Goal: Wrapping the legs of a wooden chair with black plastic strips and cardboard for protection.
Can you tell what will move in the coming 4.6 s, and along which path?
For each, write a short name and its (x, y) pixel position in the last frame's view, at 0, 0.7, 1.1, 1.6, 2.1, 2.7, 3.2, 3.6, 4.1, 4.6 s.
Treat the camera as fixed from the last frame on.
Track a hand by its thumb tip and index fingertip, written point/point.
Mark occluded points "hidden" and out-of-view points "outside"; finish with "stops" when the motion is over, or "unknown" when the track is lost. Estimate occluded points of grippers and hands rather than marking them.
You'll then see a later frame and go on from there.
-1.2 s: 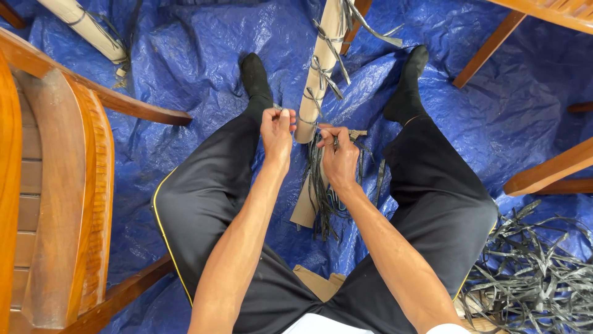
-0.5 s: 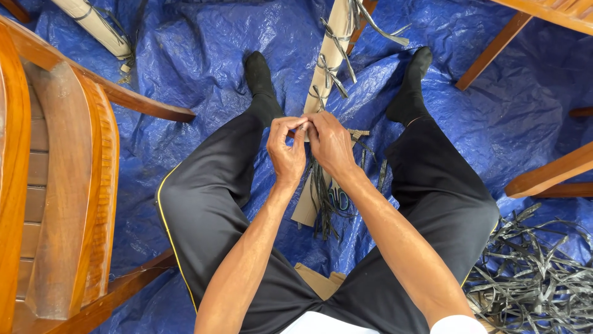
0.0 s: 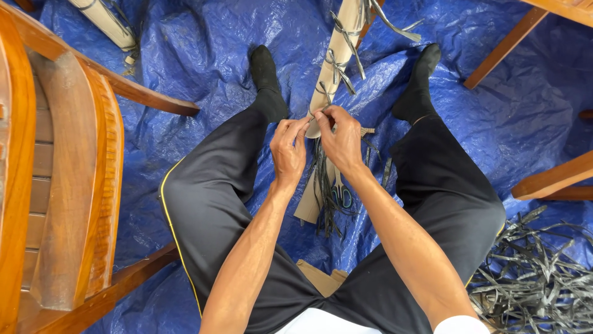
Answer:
short black plastic strip: (369, 155) (369, 155) (369, 155) (369, 155) (369, 155) (369, 155) (369, 155) (366, 156) (378, 165) (400, 253)
left hand: (305, 128)/(306, 118) (312, 121)/(312, 114) (312, 121)/(310, 116) (311, 117)/(316, 111) (309, 115)/(308, 110) (300, 116)/(298, 105) (293, 135)/(291, 128) (293, 141)/(290, 133) (350, 161)/(351, 149) (370, 179)/(377, 178)
right hand: (317, 113)/(319, 113) (314, 121)/(318, 122) (318, 123)/(320, 114) (322, 120)/(326, 120) (319, 124)/(326, 123) (361, 159)/(365, 159) (364, 171)/(388, 160) (359, 180)/(363, 179) (358, 166)/(353, 167) (380, 210)/(372, 206)

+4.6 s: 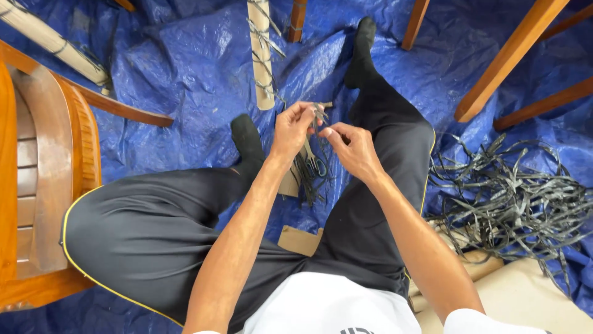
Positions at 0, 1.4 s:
short black plastic strip: (317, 119) (294, 127)
left hand: (314, 112)/(322, 112) (295, 142)/(294, 149)
right hand: (327, 133)/(322, 135) (337, 183)/(351, 179)

